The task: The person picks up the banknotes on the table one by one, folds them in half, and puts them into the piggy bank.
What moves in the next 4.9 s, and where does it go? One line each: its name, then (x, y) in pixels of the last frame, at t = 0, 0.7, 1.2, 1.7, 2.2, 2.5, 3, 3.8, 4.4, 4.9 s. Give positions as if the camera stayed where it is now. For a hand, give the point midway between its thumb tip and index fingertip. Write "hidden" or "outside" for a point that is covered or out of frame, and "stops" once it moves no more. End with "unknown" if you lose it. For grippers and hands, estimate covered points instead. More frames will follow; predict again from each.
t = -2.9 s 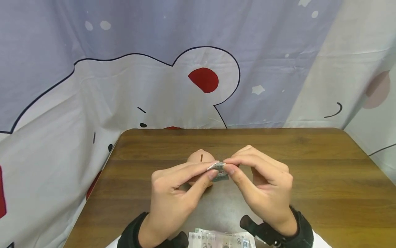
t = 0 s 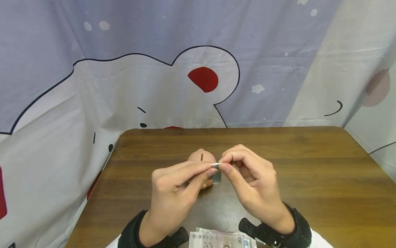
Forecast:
green banknote: (217, 172) (216, 168) (215, 169) (214, 169) (214, 166) (214, 164) (227, 147) (217, 158) hidden hidden
pink piggy bank: (201, 169) (201, 169) (201, 169) (201, 169) (201, 169) (201, 169) (201, 169) (213, 177) stops
left hand: (213, 169) (212, 166) (212, 167) (210, 164) (211, 162) (211, 163) (202, 159) (213, 172) stops
right hand: (217, 165) (216, 163) (215, 165) (214, 166) (214, 166) (214, 170) (221, 150) (212, 157) (213, 157) (217, 154)

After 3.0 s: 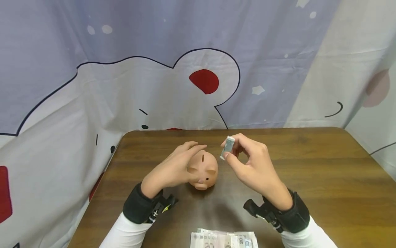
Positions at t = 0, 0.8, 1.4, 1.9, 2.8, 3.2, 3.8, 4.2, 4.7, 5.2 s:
green banknote: (228, 147) (218, 158) hidden hidden hidden hidden hidden hidden hidden hidden
pinkish 20 banknote: (222, 242) (222, 242) (222, 242) (222, 242) (222, 242) (222, 243) (217, 201) (223, 169) (220, 162) (222, 168)
pink piggy bank: (202, 170) (214, 177) stops
left hand: (203, 160) (214, 172) (214, 172) (214, 171) (215, 229) (208, 237) (202, 199) (202, 164) (208, 159) (215, 163)
right hand: (222, 150) (213, 157) (214, 157) (218, 155) (229, 226) (232, 242) (243, 195) (255, 157) (224, 155) (220, 163)

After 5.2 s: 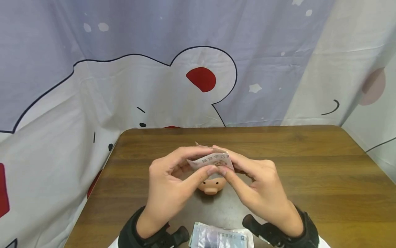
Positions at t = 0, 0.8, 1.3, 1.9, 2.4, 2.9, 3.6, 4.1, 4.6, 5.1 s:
pinkish 20 banknote: (213, 163) (220, 166) (217, 161) (215, 155) (216, 166) (223, 172) (218, 169) (217, 165) (218, 175) (220, 174)
left hand: (210, 160) (202, 160) (198, 157) (198, 159) (209, 169) (212, 166) (206, 165) (210, 170) (211, 169) (216, 174)
right hand: (215, 159) (237, 155) (233, 158) (235, 154) (220, 161) (229, 165) (226, 164) (219, 163) (217, 175) (221, 167)

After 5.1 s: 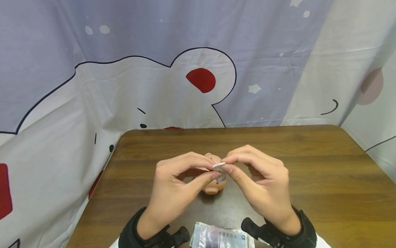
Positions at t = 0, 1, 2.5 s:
pinkish 20 banknote: (220, 172) (212, 161) (216, 154)
left hand: (215, 172) (206, 162) (214, 168)
right hand: (221, 165) (217, 168) (213, 148)

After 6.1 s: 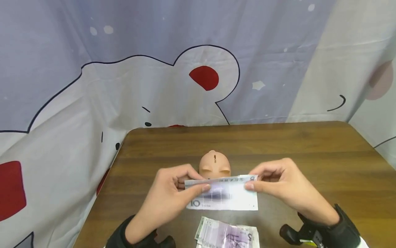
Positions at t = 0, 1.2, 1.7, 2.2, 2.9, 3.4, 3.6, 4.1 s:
bluish 10 banknote: (222, 194) (221, 153) (221, 167) (222, 171) (216, 165) (216, 159) (215, 157) (213, 154)
left hand: (206, 188) (214, 152) (219, 159) (215, 160) (209, 156) stops
right hand: (244, 185) (219, 164) (230, 154) (234, 157) (230, 162) (231, 166) (230, 167) (226, 163)

